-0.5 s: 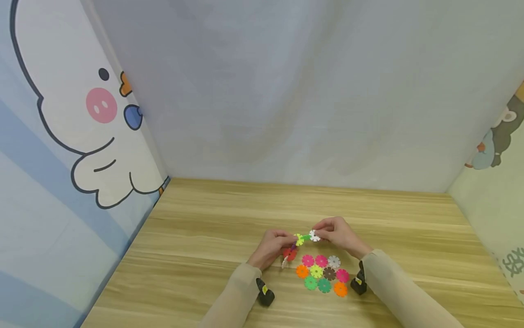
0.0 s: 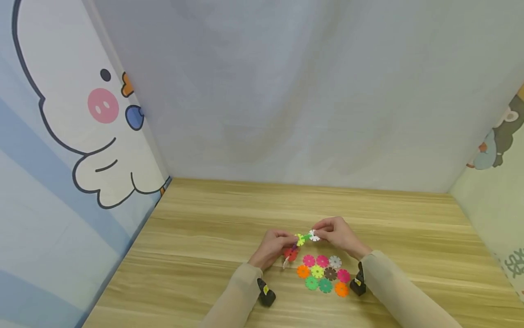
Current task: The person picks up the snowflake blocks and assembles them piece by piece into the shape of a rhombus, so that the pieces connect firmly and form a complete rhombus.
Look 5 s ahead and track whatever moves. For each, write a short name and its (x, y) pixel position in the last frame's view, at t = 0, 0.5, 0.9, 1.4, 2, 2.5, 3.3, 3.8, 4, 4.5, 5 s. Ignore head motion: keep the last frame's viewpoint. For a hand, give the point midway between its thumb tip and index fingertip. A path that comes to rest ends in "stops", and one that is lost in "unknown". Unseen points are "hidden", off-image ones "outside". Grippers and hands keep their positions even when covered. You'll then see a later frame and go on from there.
multicolored snowflake block chain: (298, 244) (299, 244) (297, 245) (295, 247) (289, 251) stops
white snowflake block: (314, 235) (314, 235) (312, 235) (309, 236) (302, 239) stops
pink snowflake block: (309, 261) (309, 261) (309, 261) (309, 261) (309, 261) (309, 261) (308, 258) (309, 256) (310, 255) (314, 249) (315, 241)
right hand: (307, 228) (307, 228) (306, 227) (303, 227) (296, 229) (301, 238) (300, 253) (301, 250) (302, 249) (306, 243) (308, 236)

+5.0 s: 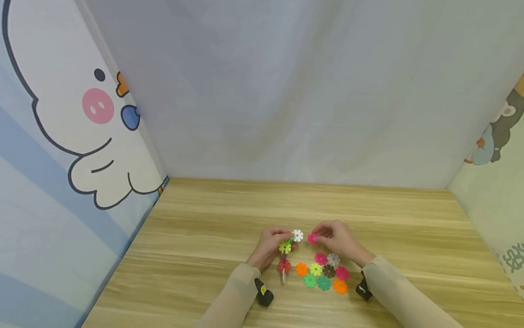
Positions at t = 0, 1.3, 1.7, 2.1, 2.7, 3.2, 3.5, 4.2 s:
pink snowflake block: (313, 239) (307, 232) stops

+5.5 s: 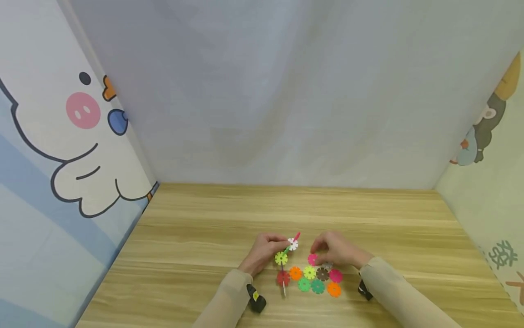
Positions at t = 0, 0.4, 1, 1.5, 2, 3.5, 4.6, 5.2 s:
multicolored snowflake block chain: (282, 259) (281, 259) (281, 258) (282, 258) (282, 259) (279, 260) (275, 267) (274, 270)
white snowflake block: (292, 244) (292, 244) (293, 244) (293, 244) (293, 245) (291, 247) (286, 253) (285, 255)
pink snowflake block: (297, 236) (297, 236) (297, 236) (297, 237) (298, 236) (295, 241) (290, 246) (289, 248)
pink snowflake block: (314, 259) (313, 258) (312, 244) (307, 235) (306, 231) (302, 234) (296, 239) (293, 242)
right hand: (306, 253) (307, 251) (305, 238) (302, 228) (301, 225) (296, 227) (290, 231) (288, 232)

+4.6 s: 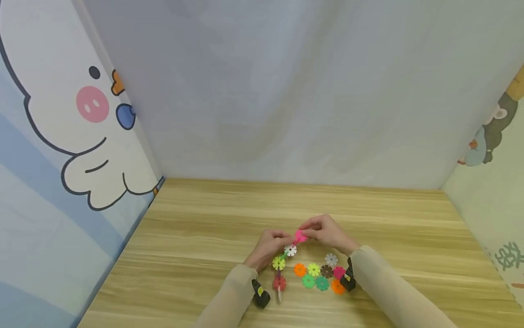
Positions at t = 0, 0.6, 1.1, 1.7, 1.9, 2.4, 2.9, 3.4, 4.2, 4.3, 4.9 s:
orange snowflake block: (300, 270) (300, 270) (300, 270) (300, 270) (299, 269) (299, 268) (299, 264) (306, 256) (303, 243) stops
right hand: (295, 228) (292, 229) (298, 236) (294, 259) (293, 261) (292, 262) (293, 258) (300, 248) (299, 240) stops

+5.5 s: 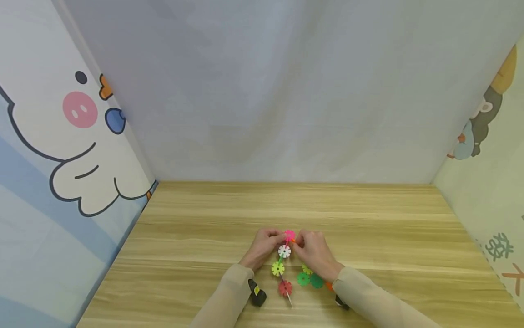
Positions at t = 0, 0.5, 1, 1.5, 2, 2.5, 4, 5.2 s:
grayish white snowflake block: hidden hidden hidden hidden (326, 259) (325, 256) (311, 251) (302, 251)
right hand: (289, 242) (289, 241) (287, 240) (293, 241) (315, 242) (317, 250) (306, 245) (298, 245)

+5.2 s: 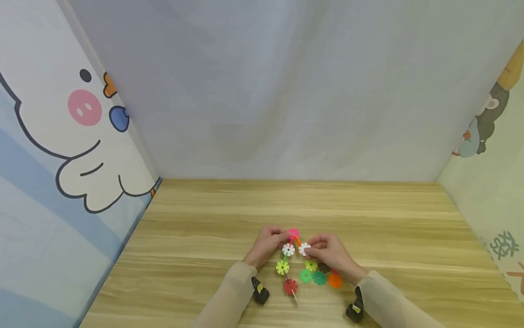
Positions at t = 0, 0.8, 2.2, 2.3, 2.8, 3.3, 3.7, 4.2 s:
multicolored snowflake block chain: (282, 267) (284, 269) (294, 277) (295, 278) (301, 285) (306, 288) (298, 286) (292, 276)
white snowflake block: (288, 250) (289, 250) (291, 257) (291, 258) (292, 266) (292, 270) (287, 268) (281, 260)
pink snowflake block: (292, 241) (291, 241) (290, 249) (289, 250) (288, 258) (287, 263) (282, 261) (275, 252)
pink snowflake block: (294, 234) (293, 233) (289, 241) (289, 242) (283, 253) (282, 257) (276, 255) (269, 248)
orange snowflake block: (298, 241) (297, 241) (296, 243) (295, 243) (291, 250) (290, 254) (285, 252) (278, 243)
grayish white snowflake block: (305, 249) (303, 249) (303, 247) (304, 247) (300, 251) (298, 253) (294, 252) (286, 242)
left hand: (286, 231) (286, 232) (287, 232) (287, 233) (291, 241) (291, 246) (287, 245) (279, 237)
right hand: (300, 243) (299, 243) (301, 239) (301, 240) (297, 242) (297, 243) (311, 242) (322, 244)

